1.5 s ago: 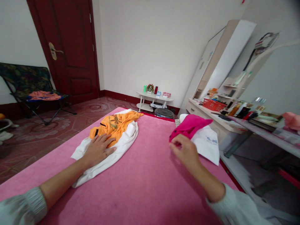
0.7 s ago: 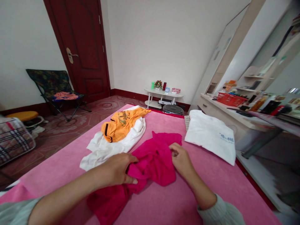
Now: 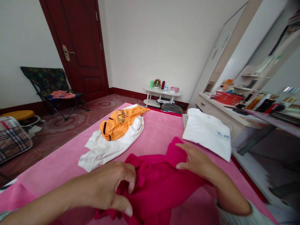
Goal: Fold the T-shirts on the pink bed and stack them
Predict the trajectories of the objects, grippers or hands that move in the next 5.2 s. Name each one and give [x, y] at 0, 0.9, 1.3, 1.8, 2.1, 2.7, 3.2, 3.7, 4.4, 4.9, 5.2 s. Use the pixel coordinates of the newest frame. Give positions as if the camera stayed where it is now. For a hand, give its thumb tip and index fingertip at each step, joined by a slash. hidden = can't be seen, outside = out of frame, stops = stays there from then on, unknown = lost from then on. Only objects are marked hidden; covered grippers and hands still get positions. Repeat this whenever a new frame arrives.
magenta shirt: [157, 184] [157, 156] [153, 157] [149, 154] [144, 168] [111, 118] stops
white T-shirt with blue print: [208, 133] [208, 133] [208, 133] [208, 133] [208, 133] [208, 133] [198, 128] [171, 151] [176, 155] [153, 149] [155, 151]
left hand: [133, 205]/[134, 191] [135, 149]/[138, 139] [127, 165]/[133, 163] [136, 190]/[141, 153] [118, 198]/[135, 181] [124, 134]/[123, 128] [126, 137]/[125, 129] [124, 125]/[125, 119] [161, 147]/[160, 146] [125, 116]/[125, 113] [143, 153]/[147, 141]
right hand: [180, 163]/[176, 148] [221, 138]/[225, 135] [195, 148]/[196, 146] [185, 154]/[187, 139] [179, 158]/[179, 161] [188, 116]/[193, 108] [214, 131]/[215, 135] [149, 201]/[148, 194] [194, 146]/[197, 150] [179, 149]/[175, 144] [178, 154]/[177, 153]

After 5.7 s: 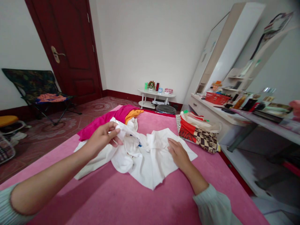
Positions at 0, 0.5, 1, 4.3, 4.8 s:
white T-shirt with blue print: [145, 155] [140, 145] [141, 150] [87, 132] [87, 132]
brown checkered and red shirt: [199, 133] [199, 133] [199, 133] [157, 160] hidden
right hand: [169, 147]/[165, 142] [164, 148]/[163, 140] [165, 154]/[165, 155] [170, 150]/[171, 138] unknown

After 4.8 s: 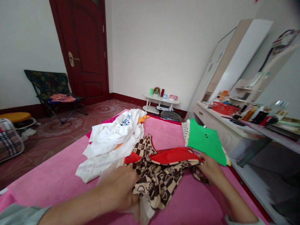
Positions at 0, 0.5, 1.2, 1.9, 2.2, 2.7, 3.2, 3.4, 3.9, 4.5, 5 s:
green shirt: [205, 140] [205, 140] [201, 139] [159, 160] [157, 160] [158, 150] [143, 188] [147, 187] [148, 159] [140, 159] [144, 165]

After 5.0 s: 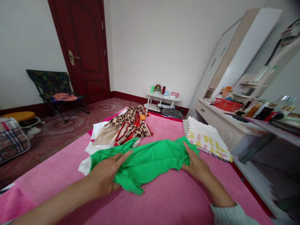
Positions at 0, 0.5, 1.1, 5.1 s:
green shirt: [145, 161] [123, 124] [124, 139] [124, 139]
white shirt with GIRL lettering: [207, 139] [207, 139] [202, 137] [128, 121]
left hand: [120, 181]/[133, 152] [99, 124]/[102, 119] [125, 139]/[126, 127] [120, 130]/[128, 125]
right hand: [181, 163]/[183, 143] [169, 121]/[168, 121] [212, 143]/[214, 147] unknown

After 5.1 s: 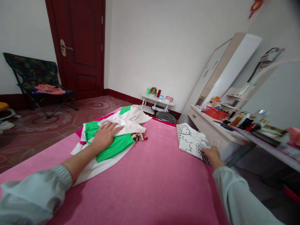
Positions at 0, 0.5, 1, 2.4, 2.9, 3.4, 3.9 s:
black-and-white dotted patterned shirt: hidden hidden [160, 162] [131, 182] [148, 184] [152, 184] [159, 171]
left hand: [114, 132]/[123, 127] [113, 132]/[123, 127] [119, 142]/[128, 134] unknown

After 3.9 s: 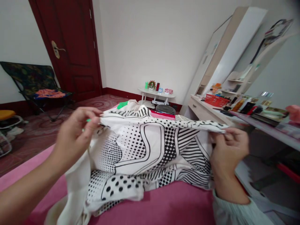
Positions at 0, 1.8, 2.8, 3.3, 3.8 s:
black-and-white dotted patterned shirt: [143, 153] [116, 115] stops
green-striped white shirt: hidden hidden [152, 163] [153, 147] [153, 174]
left hand: [97, 122]/[98, 122] [115, 129]/[115, 124] [141, 157]/[143, 149] [107, 148]/[101, 146] [127, 168]/[134, 153]

